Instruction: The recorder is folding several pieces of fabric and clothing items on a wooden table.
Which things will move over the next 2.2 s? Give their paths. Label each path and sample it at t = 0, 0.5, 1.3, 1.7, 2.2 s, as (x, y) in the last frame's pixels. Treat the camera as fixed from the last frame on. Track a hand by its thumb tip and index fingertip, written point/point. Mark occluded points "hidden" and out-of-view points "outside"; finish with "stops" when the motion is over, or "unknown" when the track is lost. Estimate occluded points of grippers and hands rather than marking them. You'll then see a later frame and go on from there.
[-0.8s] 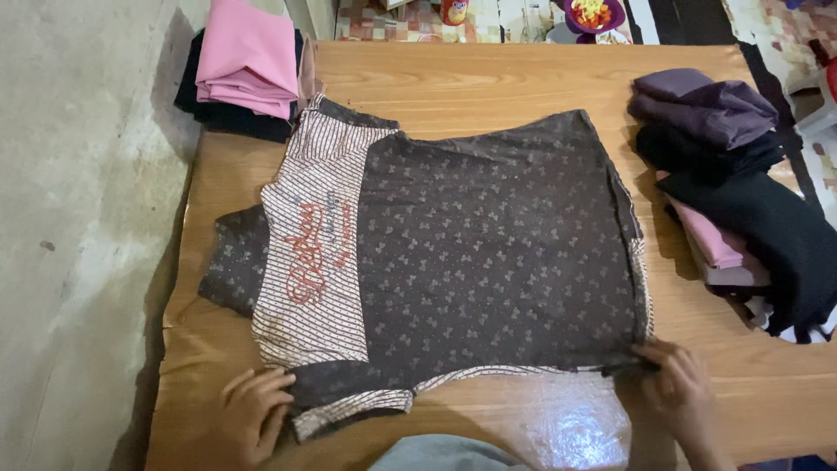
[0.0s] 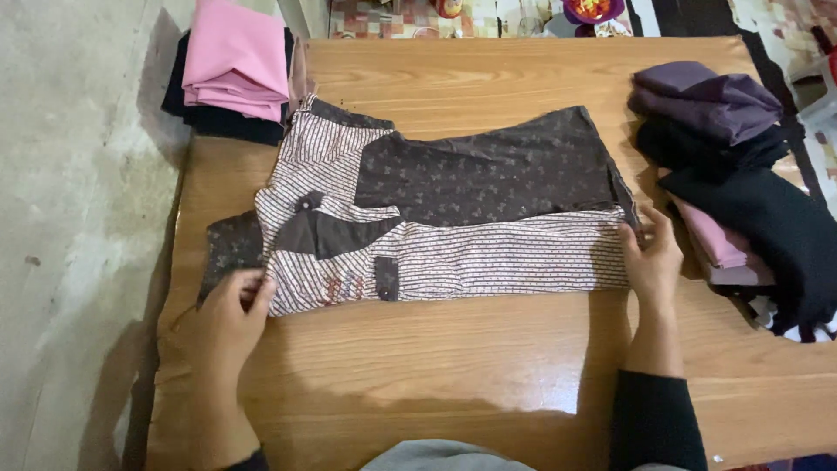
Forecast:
left hand: (274, 283)/(258, 276) (263, 320)/(254, 321) (236, 323)/(229, 310) (252, 326)/(248, 322) (303, 286)/(274, 274)
right hand: (622, 228)/(645, 209) (634, 287)/(658, 256) (635, 287)/(653, 260) (637, 286)/(655, 259) (598, 254)/(629, 235)

